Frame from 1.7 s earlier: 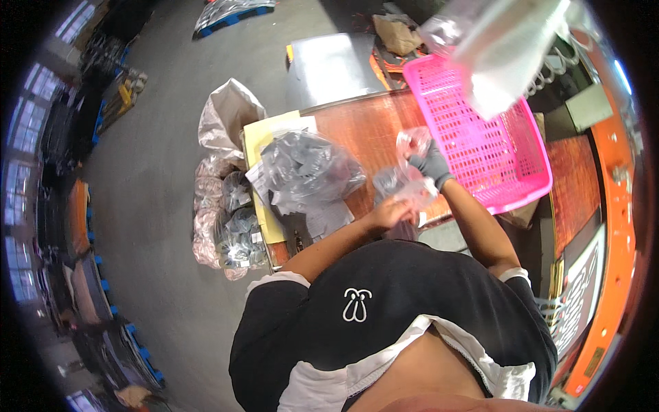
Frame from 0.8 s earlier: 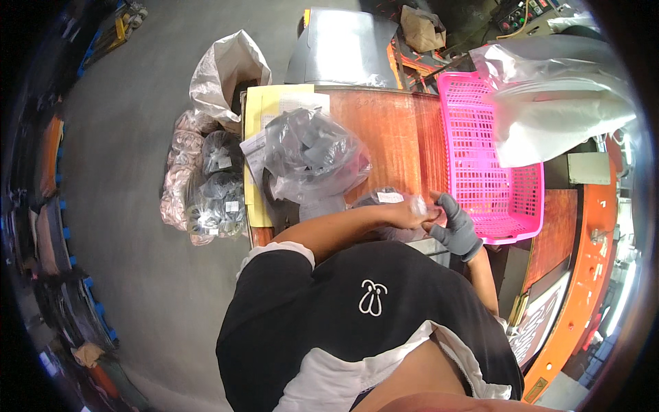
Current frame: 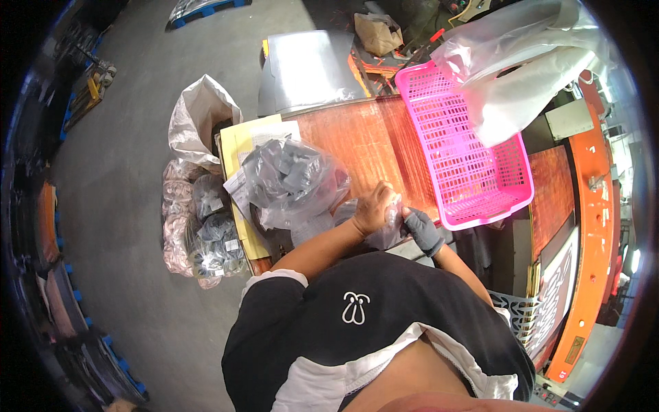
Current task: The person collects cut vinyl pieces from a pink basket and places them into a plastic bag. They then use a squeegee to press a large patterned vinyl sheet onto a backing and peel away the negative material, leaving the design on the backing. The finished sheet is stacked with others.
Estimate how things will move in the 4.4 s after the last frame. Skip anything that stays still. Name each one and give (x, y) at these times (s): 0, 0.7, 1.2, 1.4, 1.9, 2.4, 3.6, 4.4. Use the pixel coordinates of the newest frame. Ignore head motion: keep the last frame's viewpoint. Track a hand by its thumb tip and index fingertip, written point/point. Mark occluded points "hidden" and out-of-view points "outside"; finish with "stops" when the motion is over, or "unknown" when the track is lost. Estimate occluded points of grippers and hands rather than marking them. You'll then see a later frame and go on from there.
gray sheet with cut-out pattern: (551, 294) (551, 294) (551, 294) (551, 294) (551, 294) (551, 294) (556, 333) (571, 345)
left hand: (398, 205)/(397, 200) (340, 205)/(331, 209) (357, 237)/(360, 200) (365, 230)/(381, 203) (368, 184)/(368, 173) (407, 255)/(410, 249) (543, 293)/(550, 285) (541, 292)/(548, 285)
right hand: (405, 210)/(395, 217) (417, 215)/(421, 216) (417, 225)/(418, 222) (390, 254)/(391, 251) (400, 296)/(400, 294) (406, 340)/(404, 337) (447, 351)/(442, 351) (517, 366)/(517, 370)

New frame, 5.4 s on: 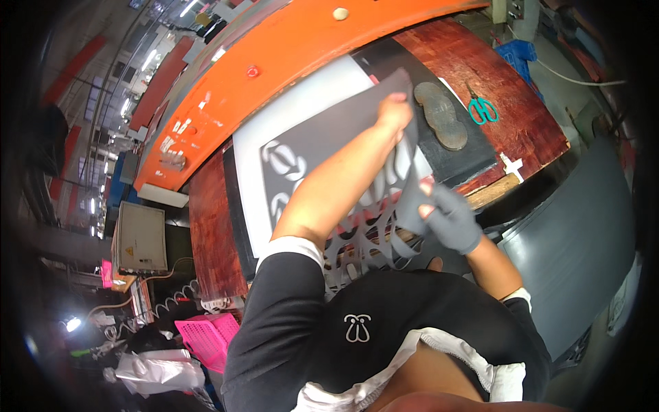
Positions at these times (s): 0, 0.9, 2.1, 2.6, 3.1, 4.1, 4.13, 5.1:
gray sheet with cut-out pattern: (345, 175) (300, 203) (318, 208) (324, 203) (340, 193) (352, 190) (352, 190) (345, 189)
sole-shaped metal cutting die: (441, 115) (441, 115) (441, 115) (441, 115) (441, 115) (441, 115) (441, 115) (300, 160)
left hand: (407, 104)/(407, 93) (258, 225)/(244, 214) (254, 234)/(248, 231) (266, 242)/(256, 236) (291, 223)/(278, 210) unknown
right hand: (424, 213)/(421, 187) (345, 301)/(343, 301) (402, 247)/(408, 252) (412, 179)/(408, 181) (435, 172)/(433, 169) (455, 168)/(455, 167) (455, 162)/(457, 161) (319, 178)/(321, 147)

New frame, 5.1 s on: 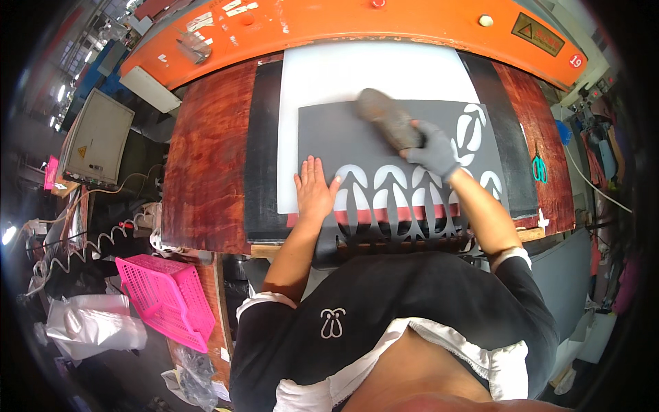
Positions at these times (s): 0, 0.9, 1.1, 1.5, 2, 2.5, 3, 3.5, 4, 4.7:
gray sheet with cut-out pattern: (396, 170) (399, 173) (398, 166) (403, 168) (409, 164) (412, 171) stops
sole-shaped metal cutting die: (391, 122) (338, 136) (338, 136) (337, 136) (342, 134) (421, 120) (433, 127) (432, 124) (432, 122) (431, 118)
left hand: (338, 180)/(315, 160) (335, 183)/(315, 163) (333, 182)/(312, 162) (349, 123)/(313, 124) (358, 131)/(327, 107) (420, 136)/(424, 100) (424, 140)/(433, 106) (421, 136)/(431, 101) (422, 134)/(426, 97) (431, 127)/(432, 94)
right hand: (407, 152)/(417, 121) (410, 178)/(407, 173) (398, 176)/(397, 164) (468, 159)/(473, 151) (481, 166)/(491, 161) (481, 167)/(491, 161) (480, 164)/(489, 159) (478, 160)/(487, 156) (482, 159)/(491, 155) (478, 154)/(488, 149)

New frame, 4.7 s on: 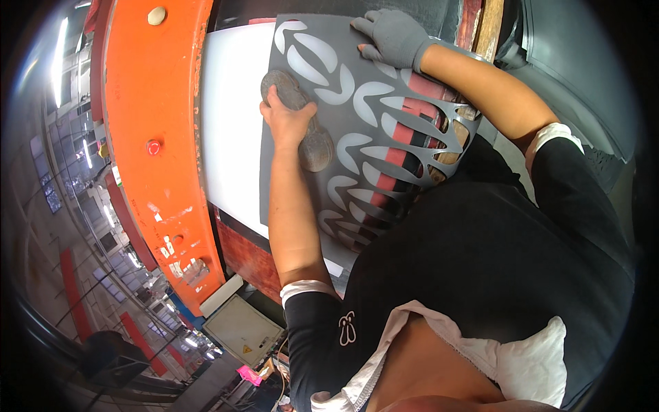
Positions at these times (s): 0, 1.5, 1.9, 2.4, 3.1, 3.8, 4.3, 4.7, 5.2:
gray sheet with cut-out pattern: (358, 134) (335, 152) (340, 151) (331, 157) (356, 138) (413, 129) (426, 134) (447, 204) (444, 197)
sole-shaped metal cutting die: (297, 121) (275, 128) (275, 128) (275, 128) (275, 128) (275, 128) (275, 128) (275, 128) (425, 152)
sliding press table with white cutting board: (293, 134) (294, 138) (302, 138) (295, 121) (298, 72) (357, 81) (394, 76) (410, 184) (400, 189)
left hand: (313, 106)/(271, 88) (344, 252)/(329, 252) (356, 251)/(342, 252) (328, 249)/(317, 249) (264, 200)/(257, 202) (314, 224)/(308, 224) (368, 252)/(353, 249) (424, 303)/(425, 307) (467, 237)/(429, 230)
right hand: (363, 47)/(359, 25) (372, 21)/(368, 0) (435, 24)/(441, 18) (433, 27)/(447, 31) unknown

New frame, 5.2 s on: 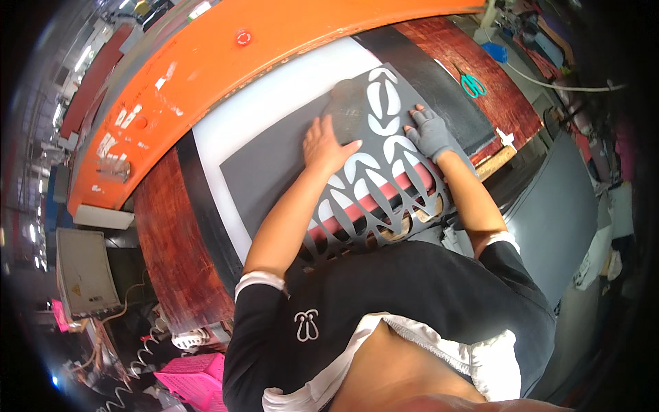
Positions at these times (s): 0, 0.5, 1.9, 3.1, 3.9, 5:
sole-shaped metal cutting die: (345, 115) (294, 114) (291, 137) (289, 144) (290, 138) (281, 129)
left hand: (351, 145)/(322, 118) (305, 133)/(294, 110) (297, 161)/(287, 142) (305, 107)/(293, 99) (297, 106)/(286, 97) (256, 148)/(247, 133)
right hand: (409, 126)/(413, 109) (405, 131)/(411, 116) (404, 125)/(410, 109) (400, 121)/(406, 106) (399, 117)/(404, 101) (398, 111)/(402, 96)

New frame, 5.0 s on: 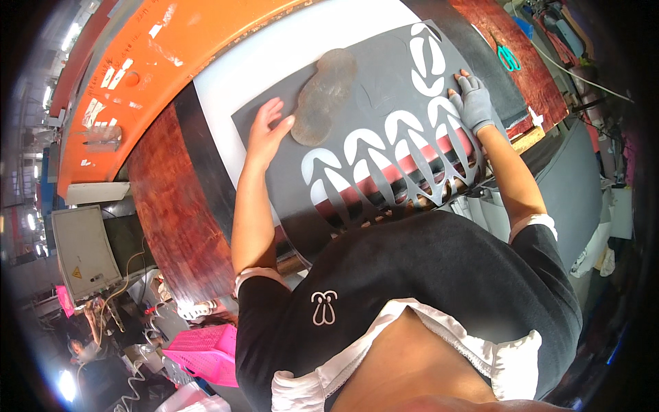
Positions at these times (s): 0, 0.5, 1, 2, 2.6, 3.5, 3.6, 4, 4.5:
gray sheet with cut-out pattern: (366, 134) (366, 134) (368, 119) (414, 153) (397, 143) (387, 188) stops
sole-shaped metal cutting die: (323, 97) (325, 96) (327, 104) (327, 104) (327, 104) (327, 104) (327, 104) (330, 121) (288, 150)
sliding press table with white cutting board: (332, 103) (332, 103) (339, 86) (347, 106) (349, 101) (354, 150) stops
left hand: (294, 118)/(278, 98) (337, 46)/(332, 49) (265, 155)/(251, 145) (269, 206)/(266, 215) (263, 199)/(259, 201) (314, 254)/(292, 250) (333, 222)/(301, 207) (342, 165)/(312, 138) (299, 193)/(268, 174)
right hand: (453, 91)/(457, 76) (448, 90)/(454, 74) (447, 86)/(454, 71) (517, 85)/(510, 83) (481, 116)/(484, 122) (509, 176)/(509, 175) stops

